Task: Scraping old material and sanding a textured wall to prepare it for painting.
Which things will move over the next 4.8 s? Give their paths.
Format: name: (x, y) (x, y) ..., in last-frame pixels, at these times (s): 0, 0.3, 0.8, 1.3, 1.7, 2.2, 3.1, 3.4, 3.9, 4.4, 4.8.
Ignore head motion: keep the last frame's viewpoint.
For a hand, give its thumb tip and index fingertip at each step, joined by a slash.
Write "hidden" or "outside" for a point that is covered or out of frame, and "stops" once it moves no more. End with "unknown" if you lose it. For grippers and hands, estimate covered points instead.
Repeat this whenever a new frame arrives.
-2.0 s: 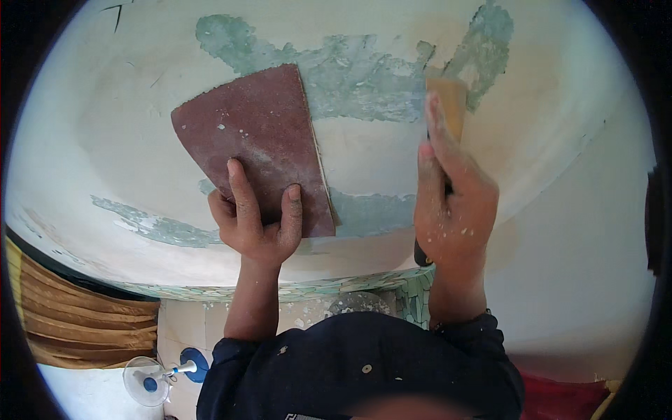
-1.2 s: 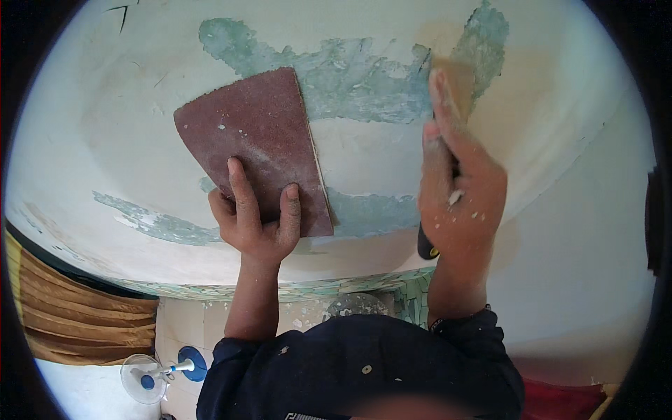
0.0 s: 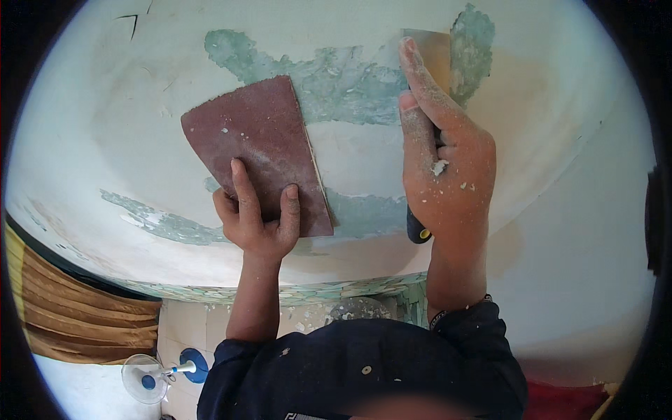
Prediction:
folded maroon sandpaper: (258, 149) (254, 150) (256, 149) (259, 148) (266, 124) (254, 84) (259, 120) (270, 38) (248, 82) (257, 149) (269, 28)
putty knife with black-yellow handle: (433, 121) (436, 158) (447, 139) (429, 168) (419, 180) (437, 158) (457, 156) stops
left hand: (293, 188)/(233, 161) (290, 190)/(232, 162) (291, 189)/(231, 163) (293, 188)/(234, 159) (324, 165)/(244, 125) (317, 130)/(230, 85) (318, 154)/(239, 117) (305, 48)/outside (311, 126)/(222, 82) (316, 175)/(250, 147) (306, 42)/outside
right hand: (414, 109)/(405, 62) (423, 137)/(417, 92) (429, 123)/(428, 76) (415, 163)/(416, 122) (413, 188)/(428, 137) (447, 157)/(459, 129) (448, 169)/(464, 130) (445, 167)/(458, 128) stops

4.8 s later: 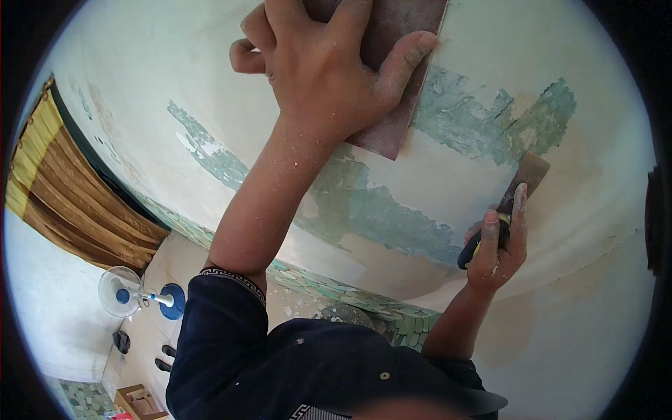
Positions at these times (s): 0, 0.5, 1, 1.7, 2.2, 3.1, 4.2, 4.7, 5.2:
folded maroon sandpaper: (397, 26) (347, 93) (346, 94) (349, 82) (406, 26) (402, 48) (384, 102) (419, 91) (481, 109)
left hand: (422, 53)/outside (388, 147)/(340, 87) (389, 150)/(342, 91) (395, 138)/(338, 78) (441, 36)/outside (439, 99)/(379, 13) (421, 162)/(376, 102) (451, 158)/(412, 94) (530, 69)/outside

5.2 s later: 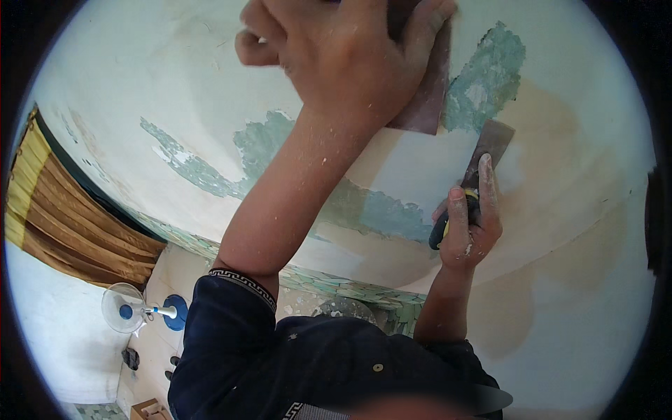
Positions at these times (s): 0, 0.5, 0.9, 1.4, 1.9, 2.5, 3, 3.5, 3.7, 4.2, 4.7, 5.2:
folded maroon sandpaper: (415, 73) (367, 60) (377, 33) (383, 58) (357, 110) (313, 38) (276, 55) (287, 99) (295, 121) (290, 52) (309, 49) (301, 62)
left hand: (466, 23)/outside (415, 122)/(353, 57) (425, 72)/outside (412, 126)/(370, 55) (393, 164)/(349, 113) (359, 67)/(286, 3) (328, 98)/(256, 45) (334, 149)/(278, 103) (334, 160)/(285, 118) (337, 99)/(274, 44) (354, 89)/(294, 26) (350, 118)/(311, 65)

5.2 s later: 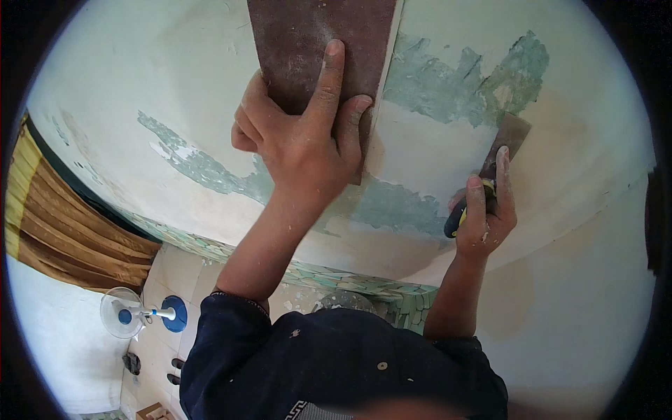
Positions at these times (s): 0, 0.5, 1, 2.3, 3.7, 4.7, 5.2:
folded maroon sandpaper: (320, 52) (323, 42) (309, 93) (292, 36) (335, 13) (316, 110) (322, 12)
left hand: (370, 111)/(334, 56) (375, 92)/(326, 22) (361, 141)/(322, 95) (354, 97)/(306, 41) (371, 30)/outside (360, 153)/(329, 115) (361, 9)/outside

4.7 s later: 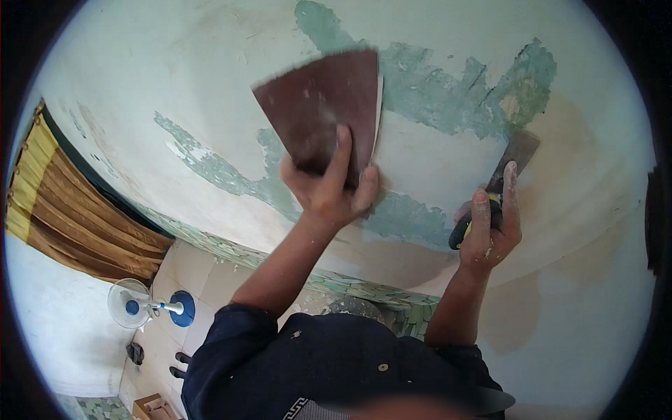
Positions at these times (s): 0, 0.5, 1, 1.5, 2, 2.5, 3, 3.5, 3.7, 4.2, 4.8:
folded maroon sandpaper: (328, 118) (331, 22) (347, 110) (361, 66) (381, 18) (381, 110) (387, 52) (445, 35) (501, 58) (474, 66) (459, 115)
putty knife with black-yellow handle: (496, 187) (495, 189) (494, 188) (495, 188) (493, 189) (490, 188) (482, 196) (483, 195) (487, 196) (496, 198) (496, 200)
left hand: (370, 162)/(340, 123) (369, 20)/outside (385, 160)/(360, 118) (405, 137)/(377, 88) (442, 67)/(410, 5) (415, 168)/(399, 132) (434, 117)/(418, 70) (493, 84)/(483, 26) (510, 47)/outside (500, 124)/(498, 75) (474, 178)/(478, 140)
right hand: (481, 196)/(506, 165) (480, 199)/(504, 168) (480, 197)/(504, 167) (480, 198)/(503, 167) (477, 197)/(501, 166) (476, 196)/(498, 163) (473, 197)/(492, 165) (472, 200)/(487, 167) (478, 203)/(494, 168) (487, 206)/(502, 172) (492, 202)/(504, 175)

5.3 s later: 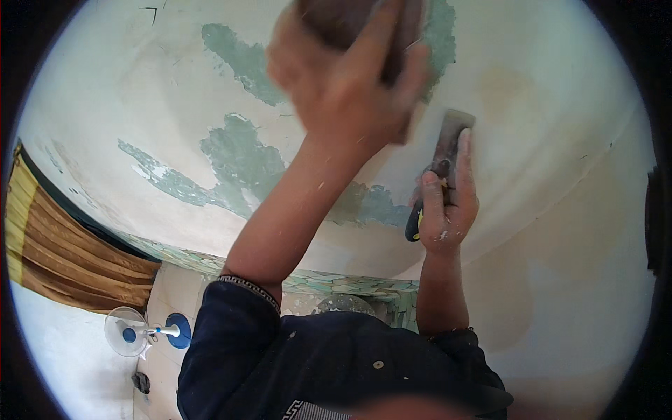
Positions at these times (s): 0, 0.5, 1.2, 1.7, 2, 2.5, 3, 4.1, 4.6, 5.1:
folded maroon sandpaper: (359, 21) (222, 89) (216, 83) (217, 85) (217, 85) (216, 87) (226, 101) (267, 175) (263, 167) (261, 163)
putty knife with black-yellow handle: (442, 170) (432, 160) (421, 138) (416, 137) (416, 129) (401, 150) (402, 153) (385, 227) (384, 225) (384, 221)
left hand: (417, 57)/(402, 1) (293, 127)/(254, 96) (286, 129)/(240, 98) (286, 134)/(244, 102) (284, 133)/(241, 102) (288, 134)/(246, 102) (290, 146)/(251, 115) (309, 211)/(271, 177) (311, 205)/(270, 171) (306, 203)/(267, 168)
right hand: (436, 178)/(459, 139) (421, 159)/(443, 116) (410, 139)/(413, 86) (408, 141)/(405, 87) (405, 133)/(404, 78) (396, 139)/(393, 90) (390, 152)/(393, 111) (378, 225)/(385, 199) (378, 225)/(384, 199) (376, 215)/(382, 189)

